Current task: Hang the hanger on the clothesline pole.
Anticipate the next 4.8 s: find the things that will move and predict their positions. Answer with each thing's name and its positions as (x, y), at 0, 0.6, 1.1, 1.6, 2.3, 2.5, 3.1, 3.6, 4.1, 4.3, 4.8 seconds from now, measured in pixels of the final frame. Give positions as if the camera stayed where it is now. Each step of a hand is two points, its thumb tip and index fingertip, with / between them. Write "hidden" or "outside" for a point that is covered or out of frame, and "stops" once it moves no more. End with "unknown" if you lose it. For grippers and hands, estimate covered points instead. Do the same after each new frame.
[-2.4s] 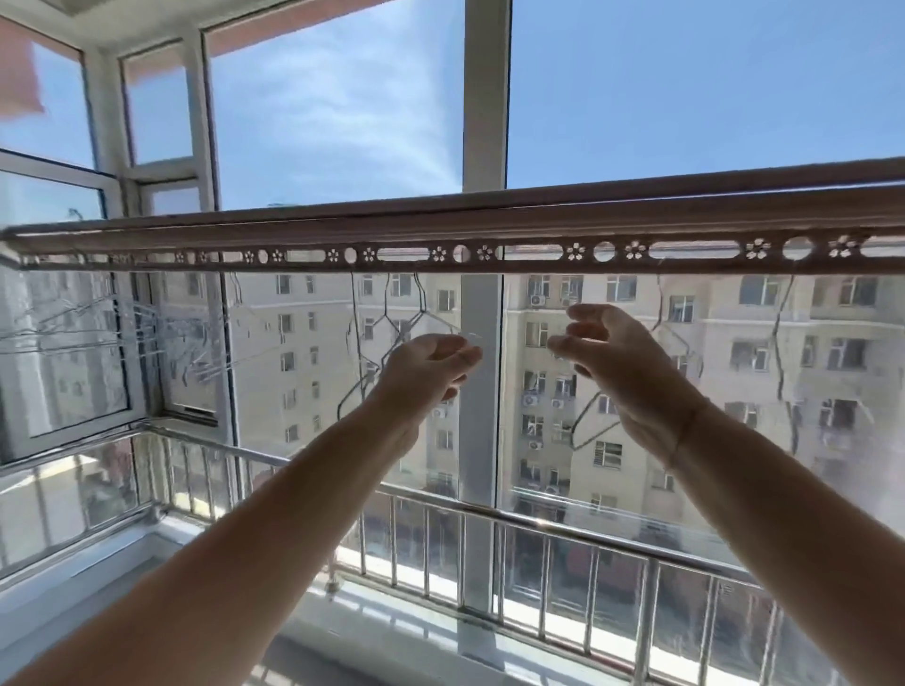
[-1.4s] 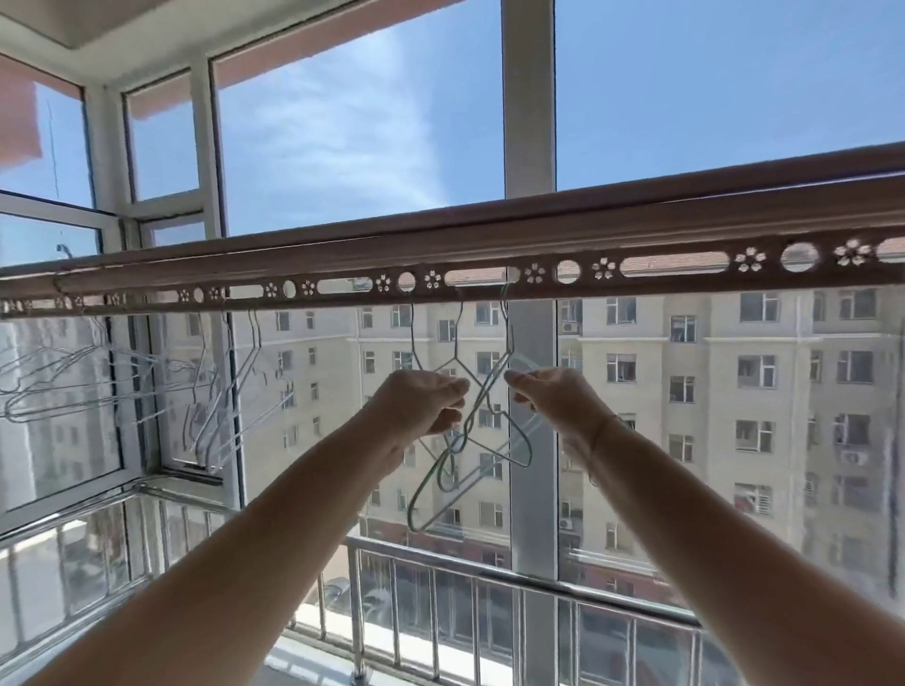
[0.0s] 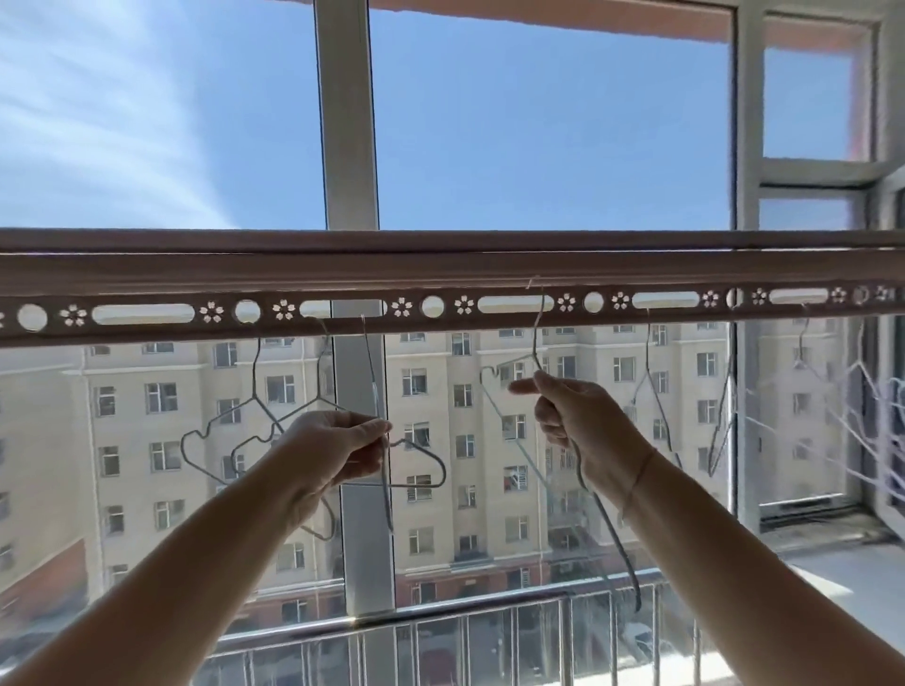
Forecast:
light blue wire hanger: (559, 474) (639, 457) (655, 450) stops
small grey-green wire hanger: (382, 438) (408, 442) (408, 448) (423, 442) (437, 451) (441, 441) (525, 437) (537, 455) (524, 444) stops
small dark wire hanger: (337, 446) (335, 444) (338, 447) (347, 448) (344, 446) (329, 445) (360, 444) (388, 450) (451, 445) (445, 436) (437, 453)
left hand: (384, 428)/(390, 435) (408, 429)/(414, 435) (407, 430)/(416, 436) (422, 417)/(428, 424) (378, 410)/(387, 411) (356, 409)/(372, 405) (367, 409)/(389, 404) (395, 408)/(419, 404) (454, 408)/(477, 408) (451, 403)/(471, 403) (439, 413)/(448, 422)
right hand: (539, 375)/(511, 390) (604, 377)/(577, 393) (603, 354)/(624, 342) (405, 378)/(406, 401) (414, 398)/(405, 408) (418, 382)/(409, 393) (521, 372)/(508, 376) (532, 391)/(521, 402) (538, 376)/(530, 379) (539, 382)/(534, 385) (519, 365)/(520, 351)

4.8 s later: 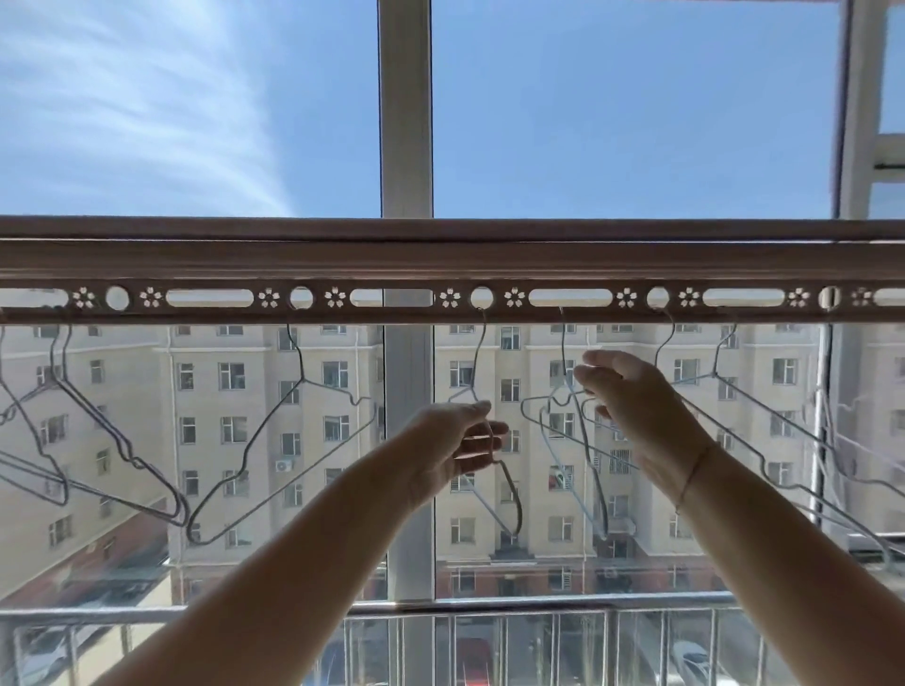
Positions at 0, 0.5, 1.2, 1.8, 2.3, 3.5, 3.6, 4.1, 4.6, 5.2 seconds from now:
small dark wire hanger: (484, 450) (591, 442) (591, 442) (591, 442) (591, 442) (591, 442) (591, 442) hidden hidden hidden
pale pink wire hanger: (99, 446) (99, 446) (99, 446) (99, 446) (69, 485) (135, 467) (145, 467) (153, 476) (162, 487) (121, 499)
grey notched wire hanger: (283, 453) (283, 453) (283, 453) (283, 453) (283, 453) (283, 453) (283, 453) (283, 453) (283, 453) (251, 432)
lavender-grey wire hanger: (53, 463) (53, 463) (53, 463) (53, 463) (26, 480) outside outside outside outside outside
left hand: (488, 410)/(498, 420) (420, 414)/(428, 422) (163, 492)/(199, 498) outside (35, 406)/(42, 416) (20, 420)/(41, 423) (18, 419)/(40, 422) (19, 432)/(30, 427) (7, 371)/(9, 346) (163, 453)/(179, 453)
right hand: (578, 364)/(579, 348) (527, 348)/(530, 326) (303, 449)/(305, 424) (94, 403)/(107, 410) (56, 434)/(34, 441) (156, 423)/(130, 417) (165, 422)/(141, 415) (182, 429)/(164, 426) (196, 390)/(228, 373) (317, 412)/(296, 419)

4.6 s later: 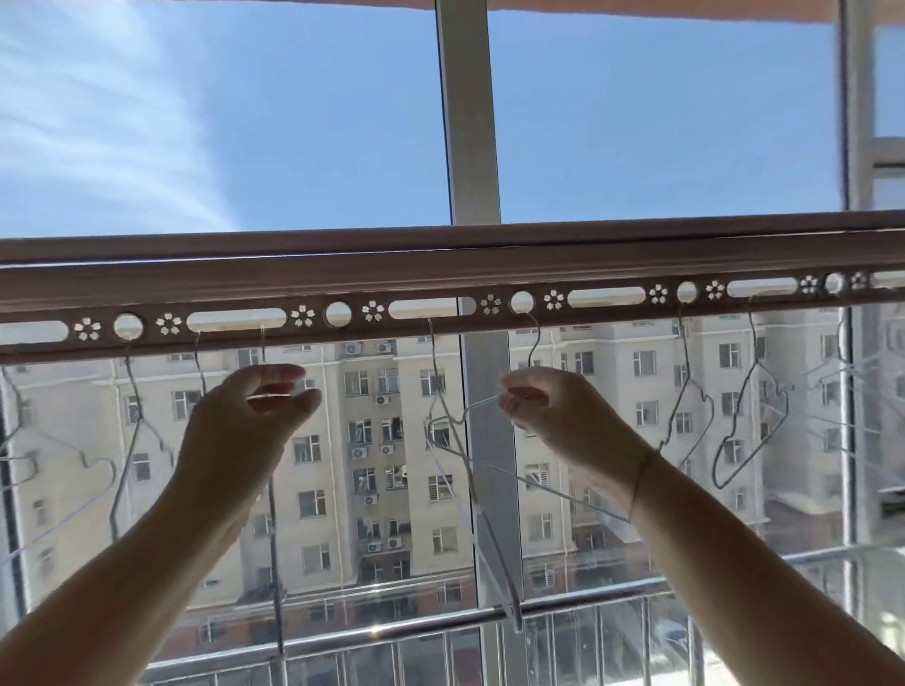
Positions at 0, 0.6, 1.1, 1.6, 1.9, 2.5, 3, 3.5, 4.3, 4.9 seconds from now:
pale pink wire hanger: (474, 495) (436, 512) (463, 502) (458, 491) (456, 484) (428, 493) (450, 504) (528, 501) (556, 475) (549, 485)
grey notched wire hanger: (537, 446) (544, 433) (598, 433) (621, 431) (631, 424) (586, 425) stops
lavender-grey wire hanger: (273, 516) (273, 516) (273, 516) (273, 516) (273, 516) (273, 516) (284, 507) (322, 512) (439, 497) (438, 493)
left hand: (321, 392)/(310, 367) (451, 463)/(453, 463) (451, 452)/(464, 454) (454, 445)/(468, 447) (451, 444)/(465, 445) (396, 410)/(393, 399) (315, 451)/(272, 418) (317, 439)/(309, 419) (433, 433)/(430, 395) (421, 419)/(422, 406)
right hand: (498, 395)/(499, 378) (573, 410)/(550, 419) (629, 400)/(607, 408) (652, 394)/(630, 403) (655, 388)/(634, 396) (581, 359)/(581, 329) (425, 421)/(416, 420) (502, 402)/(481, 394) (554, 387)/(530, 376) (519, 406)/(501, 402)

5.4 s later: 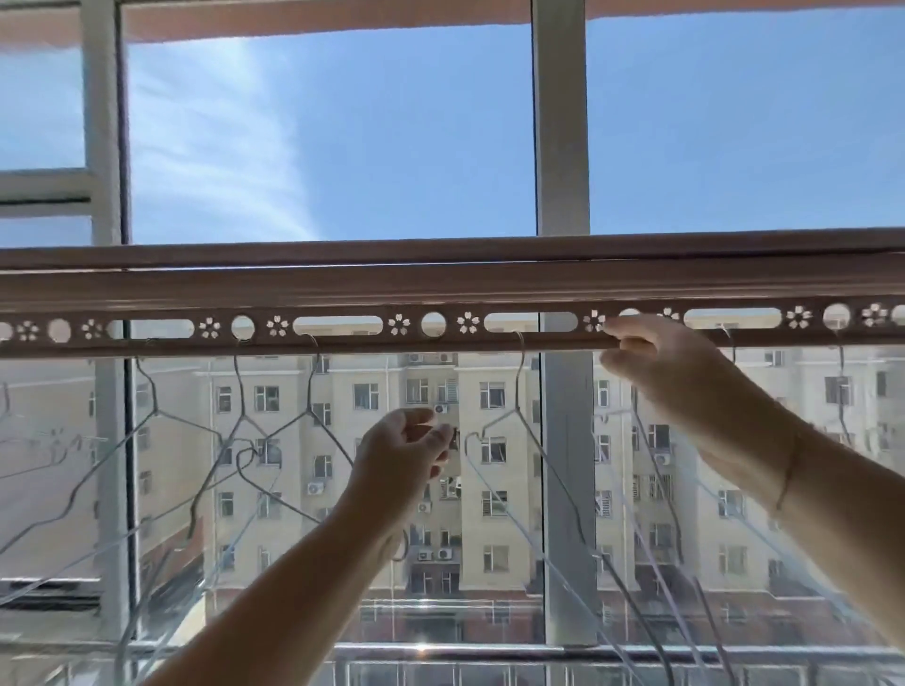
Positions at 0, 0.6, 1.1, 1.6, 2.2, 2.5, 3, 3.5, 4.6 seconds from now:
small grey wire hanger: (318, 478) (340, 501) (310, 510) (286, 498) (335, 487) (403, 483) (423, 501) (391, 489) hidden
large blue wire hanger: (212, 509) (212, 509) (194, 533) (192, 528) (235, 533) (300, 522) (325, 530) (298, 521) hidden
left hand: (447, 427)/(437, 411) (221, 403)/(226, 372) (214, 476)/(240, 476) (201, 469)/(233, 468) (260, 460)/(288, 455) (312, 466)/(337, 464) (328, 469)/(353, 469) (273, 451)/(286, 453) (4, 430)/(32, 431)
right hand: (601, 350)/(597, 316) (338, 435)/(348, 437) (327, 477)/(315, 481) (284, 457)/(271, 451) (380, 468)/(363, 440) (435, 466)/(419, 443) (453, 484)/(437, 465) (423, 404)/(435, 371) (121, 463)/(158, 447)

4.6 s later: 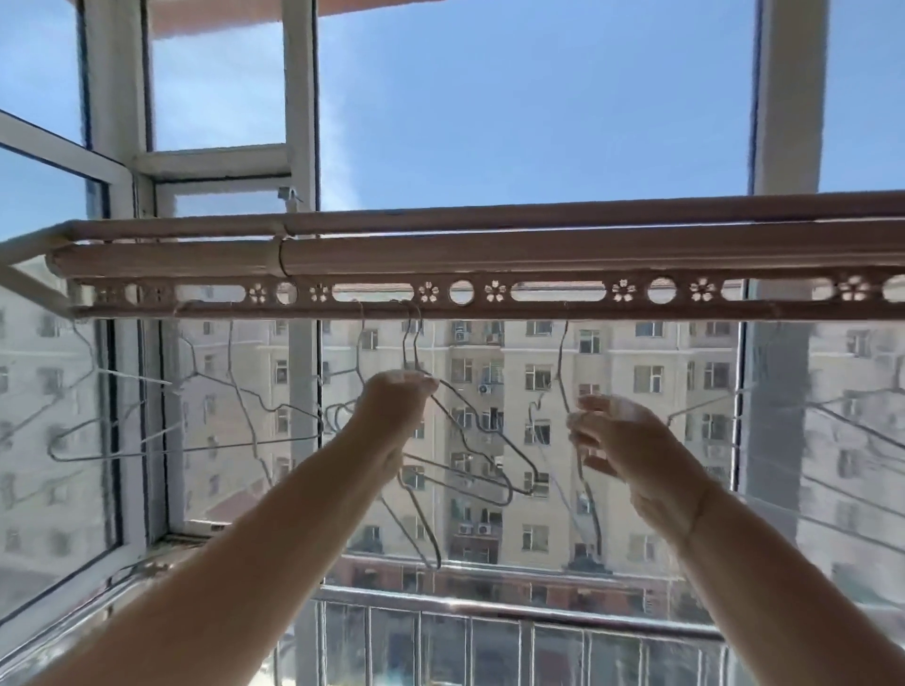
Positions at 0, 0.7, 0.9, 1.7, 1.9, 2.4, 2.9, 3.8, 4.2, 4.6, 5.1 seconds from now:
blue notched wire hanger: (568, 460) (558, 443) (543, 440) (629, 453) (632, 443) stops
small olive-grey wire hanger: (460, 431) (435, 425) (424, 429) (446, 420) (453, 425) (422, 447) (392, 426) (506, 444) (446, 437) stops
pale blue wire hanger: (424, 446) (424, 446) (424, 446) (424, 446) (424, 446) (397, 463) (376, 455) (395, 444) (405, 454) (399, 450) (419, 444)
large grey-blue wire hanger: (375, 460) (375, 460) (375, 460) (375, 460) (375, 460) (375, 460) (353, 470) (370, 470) (379, 475) (350, 478) (325, 473)
left hand: (433, 384)/(433, 387) (465, 380)/(442, 361) (454, 385)/(422, 369) (454, 390)/(457, 386) (462, 395)/(467, 400) (408, 404)/(384, 406) (399, 406)/(397, 414) (408, 405)/(414, 406) (416, 409)/(422, 410) (383, 395)/(399, 415) (344, 387)/(379, 408)
right hand: (569, 420)/(568, 407) (549, 400)/(531, 390) (556, 383)/(537, 368) (627, 403)/(605, 401) (639, 376)/(653, 368) (431, 400)/(429, 418) (410, 392)/(401, 390) (539, 408)/(530, 412) (469, 353)/(465, 358) (392, 377)/(382, 388) (399, 363)/(379, 374)

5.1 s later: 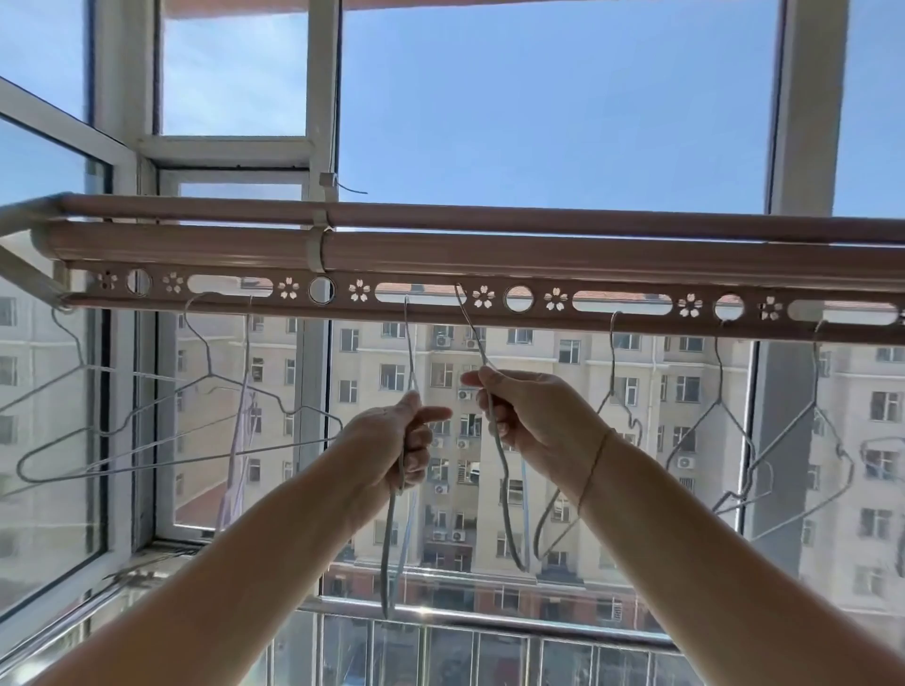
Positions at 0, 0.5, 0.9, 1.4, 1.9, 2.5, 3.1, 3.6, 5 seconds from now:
pale blue wire hanger: (506, 460) (485, 467) (525, 458) (527, 475) (526, 459) (526, 459) (526, 459) (526, 459) hidden
large grey-blue wire hanger: (400, 488) (393, 482) (402, 479) (407, 482) (381, 483) (413, 475) stops
pink wire hanger: (240, 446) (240, 446) (240, 446) (240, 446) (240, 446) (240, 446) (212, 482) (265, 473) (342, 488)
left hand: (416, 395)/(454, 420) (406, 400)/(451, 419) (417, 399)/(460, 422) (416, 405)/(458, 429) (384, 415)/(413, 453) (116, 386)/(171, 422) (162, 371)/(181, 372) (192, 401)/(205, 416) (152, 358)/(155, 392)
right hand: (478, 372)/(459, 384) (481, 373)/(462, 381) (520, 382)/(503, 388) (515, 401)/(496, 409) (512, 377)/(511, 371) (246, 415)/(242, 405) (200, 404)/(233, 401) (250, 379)/(236, 373) (298, 391)/(288, 393)

